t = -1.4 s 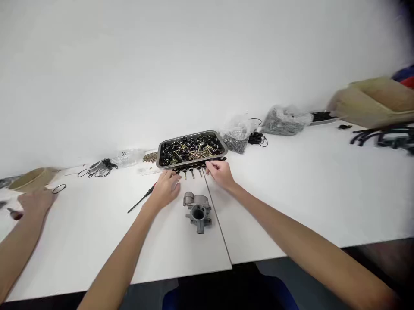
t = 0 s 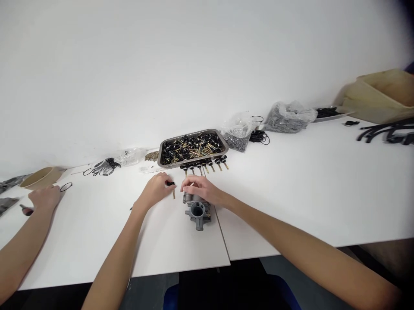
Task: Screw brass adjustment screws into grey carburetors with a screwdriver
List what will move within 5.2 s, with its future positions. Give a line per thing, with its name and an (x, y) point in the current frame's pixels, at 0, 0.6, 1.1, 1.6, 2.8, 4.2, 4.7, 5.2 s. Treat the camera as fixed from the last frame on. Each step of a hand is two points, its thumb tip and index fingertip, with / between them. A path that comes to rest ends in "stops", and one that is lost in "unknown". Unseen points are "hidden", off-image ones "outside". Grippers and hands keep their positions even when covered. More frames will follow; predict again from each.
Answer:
brass shaft with black lever: (173, 189) (174, 209) (175, 210) (192, 217) stops
left hand: (175, 186)/(172, 187) (175, 204)/(167, 210) (175, 206)/(165, 218) (189, 221)/(189, 219) (184, 215)/(186, 217) (185, 214)/(188, 221) (185, 213)/(187, 221) (185, 211)/(186, 216)
right hand: (184, 190)/(182, 194) (185, 194)/(183, 200) stops

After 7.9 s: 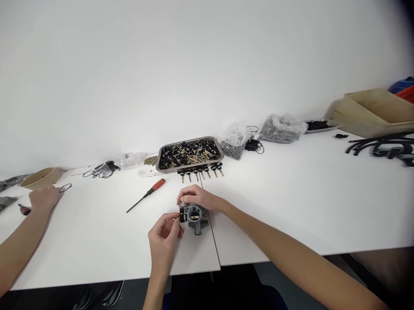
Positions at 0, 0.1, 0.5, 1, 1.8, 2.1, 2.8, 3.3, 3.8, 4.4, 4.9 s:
red-handled screwdriver: (148, 194) (148, 194) (148, 194) (148, 194) (150, 189) (156, 184) (125, 179) (128, 183) (129, 183) (126, 177) (125, 177)
left hand: (180, 217)/(180, 217) (181, 217)/(180, 217) (181, 218)/(180, 216) (182, 218)/(181, 217) (156, 185)/(158, 188) (164, 182)/(163, 180) (113, 169)/(115, 175) (116, 175)/(117, 178) (117, 175)/(117, 179) (111, 177)/(113, 178) (110, 178)/(112, 178)
right hand: (182, 200)/(179, 206) (182, 200)/(179, 205) (182, 201)/(179, 206) (182, 200)/(179, 205) (184, 194)/(180, 200) (181, 193)/(179, 199) (176, 195)/(175, 200) (175, 192)/(175, 201) (185, 130)/(188, 136) (177, 157)/(175, 158) (165, 167)/(165, 169)

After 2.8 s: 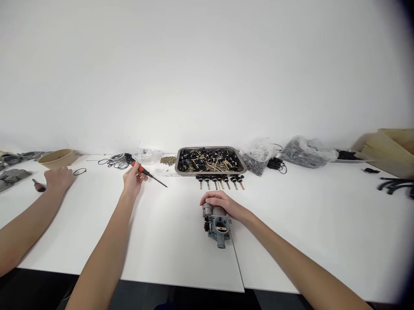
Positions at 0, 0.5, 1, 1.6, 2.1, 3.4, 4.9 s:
round brass plate: hidden hidden hidden hidden hidden (187, 169) (222, 224)
left hand: (139, 161)/(140, 168) (139, 168)/(139, 171) (140, 168)/(139, 171) (134, 169)/(135, 170) (132, 169)/(134, 170) (134, 169)/(136, 171) (137, 170)/(138, 170)
right hand: (206, 200)/(202, 206) (205, 197)/(202, 206) (233, 136)/(232, 142) (205, 161)/(202, 162) (187, 169)/(186, 170) (187, 167)/(190, 172) (221, 219)/(213, 214)

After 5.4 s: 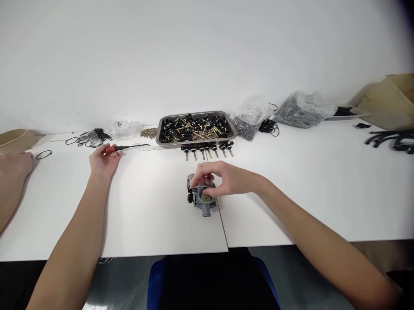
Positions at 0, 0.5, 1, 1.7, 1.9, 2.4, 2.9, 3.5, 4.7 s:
red-handled screwdriver: (123, 148) (122, 148) (122, 146) (126, 138) (148, 144) (168, 155) stops
left hand: (106, 146)/(108, 146) (104, 146)/(106, 146) (106, 145)/(106, 146) (108, 137)/(107, 137) (129, 138)/(130, 139) (152, 144)/(155, 145) (152, 145)/(155, 147) (152, 146)/(156, 147) (155, 145)/(158, 148)
right hand: (206, 191)/(193, 189) (196, 169)/(191, 167) (196, 167)/(192, 167) (197, 167)/(194, 167) (197, 165)/(194, 161) (194, 172)/(193, 164) (194, 168)/(195, 167) (193, 168)/(199, 168) (195, 171)/(202, 169)

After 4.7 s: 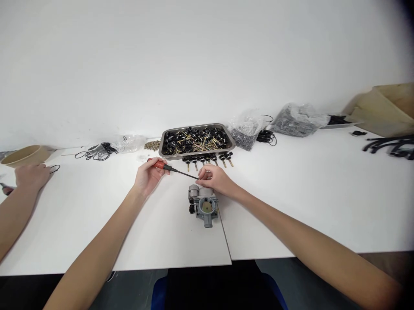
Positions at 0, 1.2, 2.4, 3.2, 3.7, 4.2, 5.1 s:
red-handled screwdriver: (172, 169) (176, 169) (154, 162) (172, 154) (185, 165) (189, 168) (214, 174)
left hand: (159, 159)/(162, 161) (167, 160)/(167, 161) (139, 151)/(142, 154) (156, 126)/(170, 146) (171, 141)/(171, 147) (175, 149)/(183, 154) (210, 168)/(224, 142)
right hand: (196, 182)/(203, 180) (199, 184)/(204, 182) (216, 202)/(199, 182) (207, 220)/(187, 204) (206, 218)/(190, 205) (206, 218)/(190, 205) (217, 214)/(190, 195)

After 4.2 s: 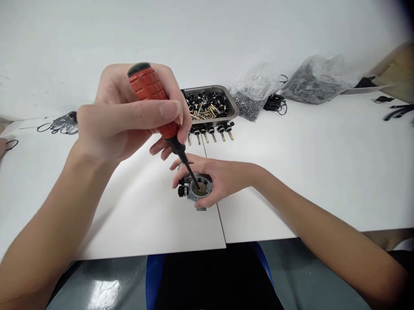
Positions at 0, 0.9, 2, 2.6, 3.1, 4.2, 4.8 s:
right hand: (198, 206)/(176, 189) (213, 204)/(176, 177) (200, 183)/(176, 173) stops

